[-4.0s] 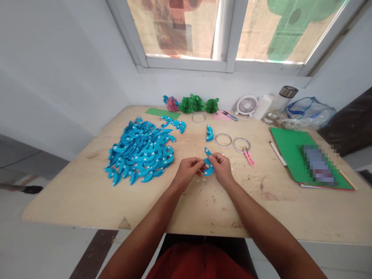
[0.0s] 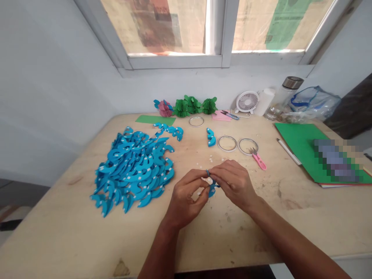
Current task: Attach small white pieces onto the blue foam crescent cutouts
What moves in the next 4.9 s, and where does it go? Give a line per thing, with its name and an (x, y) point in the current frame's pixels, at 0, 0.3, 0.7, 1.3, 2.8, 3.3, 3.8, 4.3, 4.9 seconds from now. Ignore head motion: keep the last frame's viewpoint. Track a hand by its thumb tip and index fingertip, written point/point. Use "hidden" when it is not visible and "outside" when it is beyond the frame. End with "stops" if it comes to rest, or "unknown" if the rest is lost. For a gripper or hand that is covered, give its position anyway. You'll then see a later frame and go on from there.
blue foam double-crescent cutout with white dots: (212, 184) (212, 184) (213, 184) (212, 183) (212, 183) (214, 184) (215, 186) (212, 178) (209, 173)
left hand: (208, 189)/(211, 193) (207, 188)/(212, 191) (208, 188)/(212, 191) (206, 186)/(207, 189) (210, 183)/(209, 189) (211, 184)/(210, 191) (212, 186)/(212, 192) (210, 178)/(210, 182) (207, 175)/(206, 179)
right hand: (214, 177)/(206, 175) (214, 175)/(210, 177) (217, 174)/(212, 177) (223, 167)/(220, 170) (213, 172)/(212, 176) (213, 172)/(214, 177) (215, 171)/(215, 176) (216, 168)/(214, 176) (210, 176)/(213, 180)

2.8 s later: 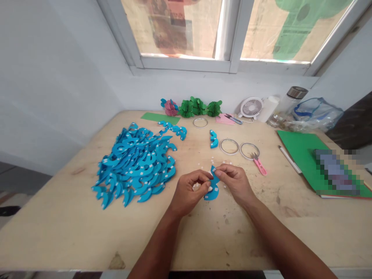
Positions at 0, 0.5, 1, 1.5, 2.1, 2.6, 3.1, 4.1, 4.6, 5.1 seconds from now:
blue foam double-crescent cutout with white dots: (213, 184) (215, 184) (216, 187) (214, 179) (211, 174) (211, 174) (205, 170) (204, 168) (206, 173) (206, 175)
left hand: (211, 183)/(210, 189) (212, 185)/(211, 191) (213, 186)/(213, 192) (211, 179)/(211, 182) (209, 175)/(208, 179) (210, 176)/(208, 178) (204, 172)/(203, 174) (203, 171)/(200, 175) (205, 175)/(203, 179) (207, 177)/(204, 181)
right hand: (216, 172)/(213, 176) (215, 173)/(216, 178) (217, 172)/(216, 176) (218, 168)/(216, 176) (212, 176)/(214, 181) (212, 177)/(214, 181) (215, 177)/(211, 180) (214, 185)/(206, 181) (215, 182)/(212, 181) (216, 184)/(212, 182)

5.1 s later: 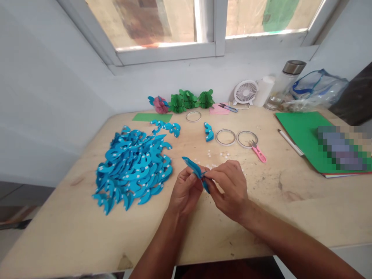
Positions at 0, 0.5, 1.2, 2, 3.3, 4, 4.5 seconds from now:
left hand: (198, 174)/(198, 177) (199, 177)/(199, 179) (187, 168)/(190, 167) (187, 167)/(189, 166) (191, 174)/(193, 180) (197, 177)/(196, 179) (197, 177)/(196, 182)

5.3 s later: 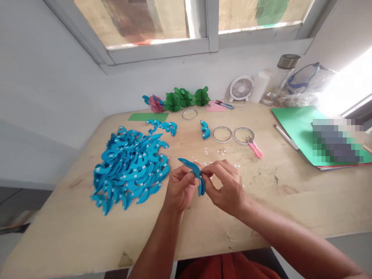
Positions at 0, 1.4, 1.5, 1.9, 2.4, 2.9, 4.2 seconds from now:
blue foam double-crescent cutout with white dots: (196, 173) (195, 164) (196, 164) (194, 163) (195, 162) (198, 163) (201, 163)
left hand: (194, 174)/(193, 181) (192, 167)/(189, 169) (192, 167)/(191, 168) (191, 167)/(189, 166) (191, 166)/(190, 168) (196, 167)/(197, 168) (197, 165)/(199, 169)
right hand: (207, 175)/(202, 177) (210, 163)/(204, 166) (209, 164)/(203, 167) (209, 162)/(208, 172) (207, 164)/(202, 160) (203, 168)/(200, 168) (206, 167)/(203, 171)

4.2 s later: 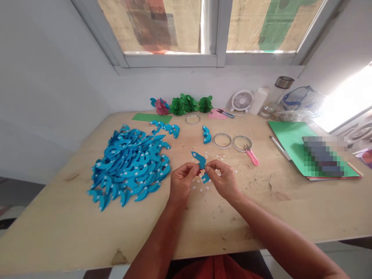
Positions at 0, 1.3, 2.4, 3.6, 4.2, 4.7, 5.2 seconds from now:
blue foam double-crescent cutout with white dots: (203, 165) (204, 159) (204, 163) (203, 158) (203, 158) (203, 158) (207, 157)
left hand: (199, 167)/(200, 171) (208, 174)/(210, 169) (200, 170)/(203, 168) (201, 170)/(201, 168) (203, 169)/(204, 168) (201, 169)/(203, 169) (196, 169)/(198, 167)

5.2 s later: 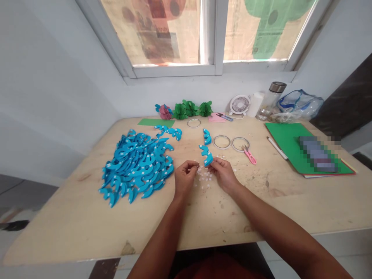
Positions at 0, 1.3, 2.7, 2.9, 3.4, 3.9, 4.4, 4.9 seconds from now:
blue foam double-crescent cutout with white dots: (206, 156) (196, 161) (202, 157) (202, 157) (202, 157) (203, 157) (203, 159) (204, 160)
left hand: (197, 167)/(199, 165) (192, 161)/(195, 163) (202, 169)/(203, 163) (203, 168)/(204, 163) (202, 167)/(203, 165) (204, 169)/(202, 169) (204, 170)/(202, 173) (206, 171)/(204, 173)
right hand: (210, 162)/(207, 165) (206, 164)/(202, 173) (205, 164)/(204, 169) stops

